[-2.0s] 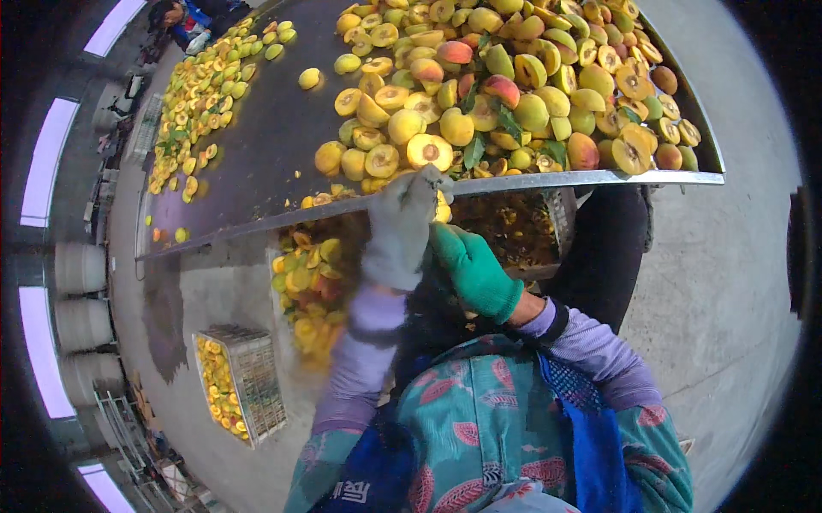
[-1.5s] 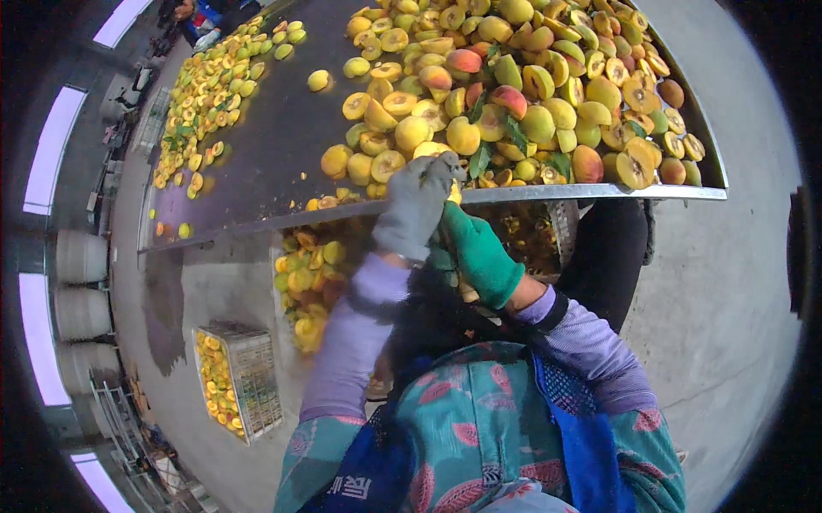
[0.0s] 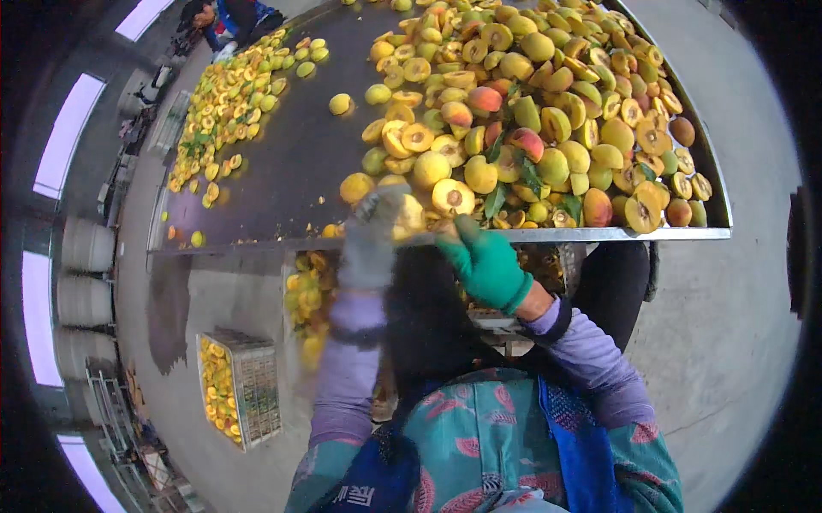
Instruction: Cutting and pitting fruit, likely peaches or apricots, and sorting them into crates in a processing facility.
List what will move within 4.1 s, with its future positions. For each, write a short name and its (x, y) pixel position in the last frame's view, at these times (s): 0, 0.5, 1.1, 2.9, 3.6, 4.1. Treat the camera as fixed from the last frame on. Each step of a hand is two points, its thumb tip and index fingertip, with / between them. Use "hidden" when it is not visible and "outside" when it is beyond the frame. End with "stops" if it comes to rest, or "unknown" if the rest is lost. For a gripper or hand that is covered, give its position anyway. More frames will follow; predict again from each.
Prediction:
wooden-handled pitting knife: (439, 228) (422, 250) (426, 262) (425, 298) (487, 266) (427, 239)
yellow peach half: (407, 215) (408, 246) (410, 255) (416, 258) hidden hidden
orange-yellow peach half: (357, 189) (357, 189) (357, 189) (357, 189) (355, 189) (411, 237)
left hand: (406, 205)/(408, 197) (384, 224)/(408, 215) (412, 244)/(423, 230) (411, 232)/(428, 230) (366, 194)/(360, 172) (408, 227)/(411, 206)
right hand: (442, 243)/(450, 235) (421, 271)/(434, 250) (436, 287)/(431, 265) (430, 267)/(429, 303) (481, 264)/(476, 271) (427, 257)/(444, 254)

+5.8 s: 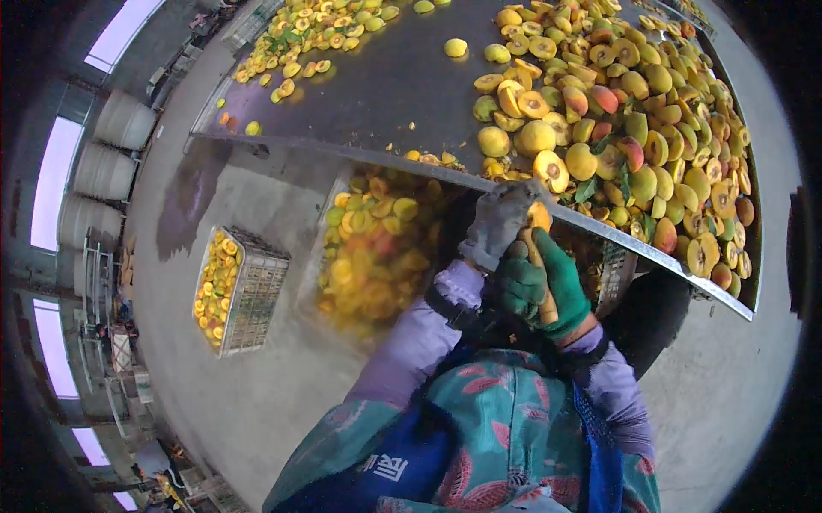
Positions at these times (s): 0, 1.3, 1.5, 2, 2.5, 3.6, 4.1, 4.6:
wooden-handled pitting knife: (538, 272) (563, 188) (582, 155) (570, 204) (553, 203) (563, 297) (542, 184) (536, 197)
yellow peach half: (550, 171) (578, 188) (570, 165) (563, 192) (565, 188) hidden hidden hidden
yellow peach half: (493, 141) (493, 141) (493, 141) (493, 141) (493, 141) (493, 141) (528, 173) (535, 186)
left hand: (535, 201)/(540, 195) (555, 172)/(566, 167) (569, 168)/(575, 150) (548, 155)/(564, 166) (559, 171)/(559, 168) (458, 175)/(443, 159) (531, 160)/(534, 151) (528, 159)/(541, 161)
right hand: (543, 229)/(530, 254) (553, 202)/(560, 197) (567, 179)/(566, 173) (567, 217)/(566, 229) (547, 217)/(549, 225) (567, 249)/(545, 255) (541, 204)/(552, 209) (533, 212)/(543, 218)

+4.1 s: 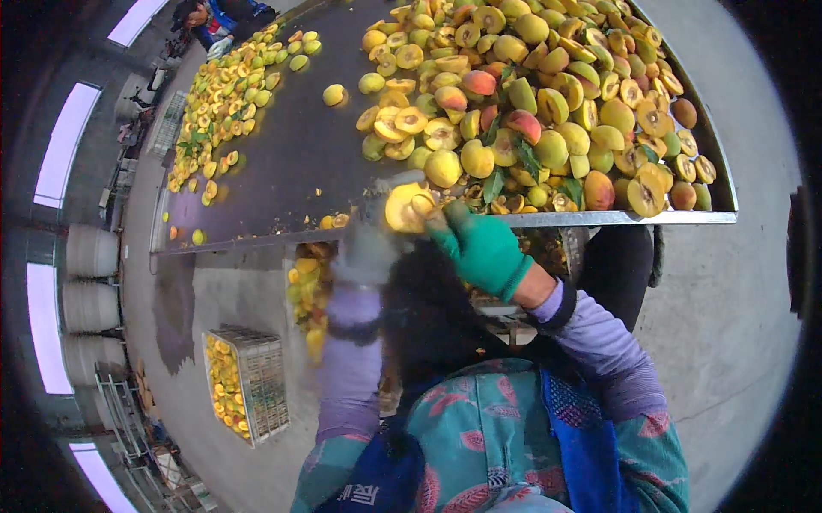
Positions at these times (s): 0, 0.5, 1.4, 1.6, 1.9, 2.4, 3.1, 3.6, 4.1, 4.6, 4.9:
wooden-handled pitting knife: (428, 210) (424, 228) (429, 242) (436, 273) (440, 286) (465, 297) (443, 213) (435, 223) (460, 278) (445, 302) (490, 284)
yellow peach half: (408, 208) (414, 221) (424, 222) (427, 214) (426, 224) (348, 276) hidden hidden hidden hidden hidden
yellow peach half: (443, 168) (443, 168) (443, 168) (443, 168) (443, 168) (443, 168) (428, 206) (430, 212) (454, 213) (364, 266) hidden
left hand: (402, 197)/(408, 181) (389, 204)/(415, 190) (406, 194)/(423, 196) (425, 202)/(436, 197) (414, 205)/(431, 203) (349, 252)/(361, 248) (431, 202)/(431, 174) (399, 191)/(423, 185) (445, 206)/(457, 189) (346, 245)/(372, 239) (423, 169)/(408, 160)
right hand: (432, 231)/(451, 226) (423, 246)/(444, 242) (417, 254)/(431, 247) (417, 247)/(422, 257) (425, 238)/(417, 270) (454, 259)/(442, 287) (446, 228)/(459, 228) (432, 243)/(445, 238) (453, 230)/(441, 263) (439, 267)/(428, 298) (477, 250)/(466, 271)

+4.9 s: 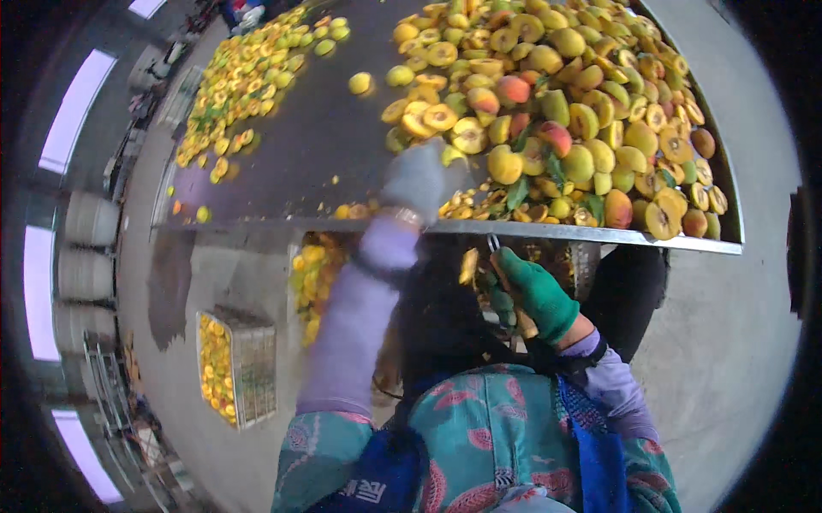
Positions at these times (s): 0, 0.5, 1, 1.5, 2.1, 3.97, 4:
wooden-handled pitting knife: (511, 290) (474, 208) (471, 228) (480, 252) (499, 293) hidden hidden
yellow-green peach half: (450, 155) (468, 198) (479, 218) (485, 232) (464, 241) hidden hidden
yellow peach half: (439, 117) (439, 117) (439, 117) (439, 117) (439, 117) (443, 223) (446, 224)
left hand: (456, 166)/(441, 155) (468, 196)/(475, 170) (468, 196)/(479, 195) (484, 203)/(488, 198) (445, 227)/(451, 231) (435, 206)/(438, 198) (433, 208)/(437, 200)
right hand: (503, 254)/(489, 273) (473, 221)/(484, 223) (470, 247)/(473, 245) (476, 254)/(467, 258) (501, 257)/(483, 282) (440, 270)/(443, 263) (437, 279)/(441, 270)

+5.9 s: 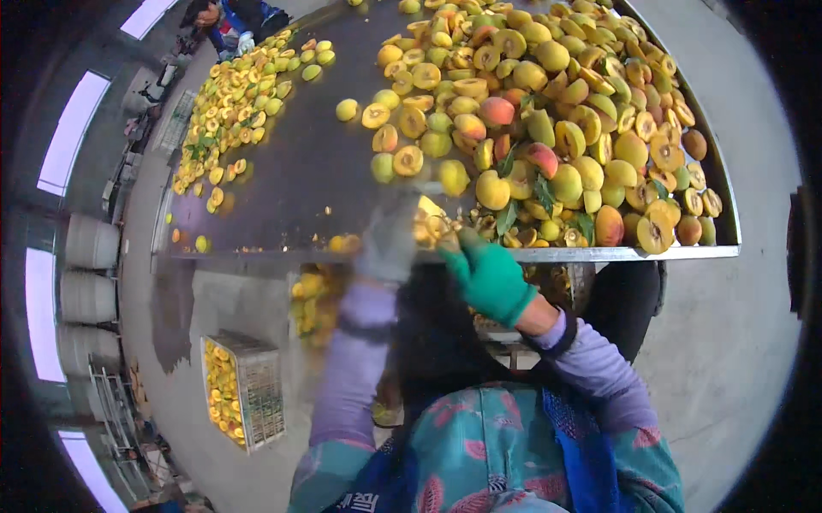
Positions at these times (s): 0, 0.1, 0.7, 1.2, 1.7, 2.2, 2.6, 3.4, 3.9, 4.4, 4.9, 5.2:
wooden-handled pitting knife: (446, 232) (436, 245) hidden hidden (456, 322) (485, 306) (418, 241) (432, 253) (489, 326) (495, 323) (496, 344) (467, 334)
yellow peach half: (430, 219) (435, 235) (452, 256) (437, 259) (420, 262) hidden hidden hidden hidden hidden hidden hidden
green-skinned peach half: (383, 167) (383, 167) (383, 167) (383, 167) (383, 167) (394, 199) (406, 235) (434, 251) (469, 250) (493, 249) (459, 265) (439, 274)
left hand: (435, 195)/(443, 194) (423, 219)/(433, 210) (433, 256)/(437, 236) (445, 230)/(445, 228) (408, 251)/(430, 250) (382, 173)/(376, 153) (400, 221)/(408, 202) (413, 242)/(427, 221) (476, 218)/(474, 222) (482, 233)/(487, 234) (456, 279)/(473, 273) (426, 276)/(440, 262)
right hand: (447, 253)/(458, 247) (438, 260)/(449, 260) (451, 321)/(441, 280) (468, 274)/(445, 271) (458, 279)/(449, 326) (478, 265)/(466, 289) (424, 257)/(433, 256) (434, 276)/(430, 267) (482, 263)/(461, 282) (476, 272)/(464, 298) (472, 288)/(460, 318) (454, 298)/(434, 311)

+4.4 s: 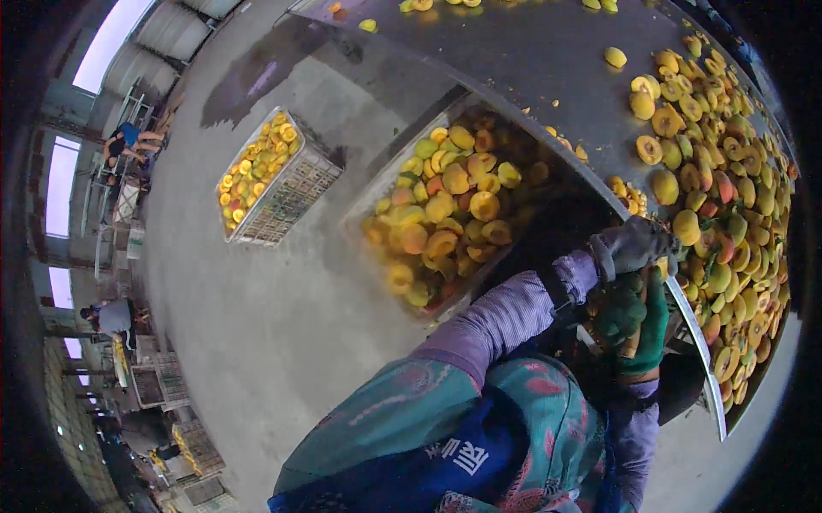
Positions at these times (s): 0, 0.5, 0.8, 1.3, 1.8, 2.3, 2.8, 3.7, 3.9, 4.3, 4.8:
wooden-handled pitting knife: (636, 321) (618, 336) (616, 310) (650, 315) (646, 222) (643, 236) (639, 301) (648, 313) (686, 269) (671, 242) (637, 303)
green-skinned peach half: (661, 267) (634, 252) (616, 243) hidden hidden hidden hidden hidden hidden hidden hidden
yellow peach half: (649, 150) (649, 150) (649, 150) (652, 148) (661, 209) (659, 231) (670, 248) hidden hidden hidden hidden
yellow-green peach half: (664, 186) (664, 186) (664, 186) (664, 186) (664, 186) (664, 186) (664, 186) (668, 191) (676, 190) (664, 225) (663, 244)
left hand: (662, 249)/(662, 252) (641, 261)/(650, 270) (604, 234)/(613, 234) (652, 142)/(642, 120) (654, 164)/(670, 189) (669, 207)/(663, 213) (685, 232)/(677, 235) (662, 195)/(668, 172) (675, 210)/(684, 191) (669, 214)/(675, 202) (681, 223)/(675, 221)
right hand: (657, 272)/(635, 281) (640, 279)/(616, 292) (634, 274)/(610, 268) (669, 281)/(653, 276) (638, 240)/(641, 244) (641, 251)/(646, 237) (659, 257)/(636, 277) (670, 278)/(655, 279) (681, 274)/(667, 273) (669, 255)/(657, 258) (660, 261)/(635, 272)

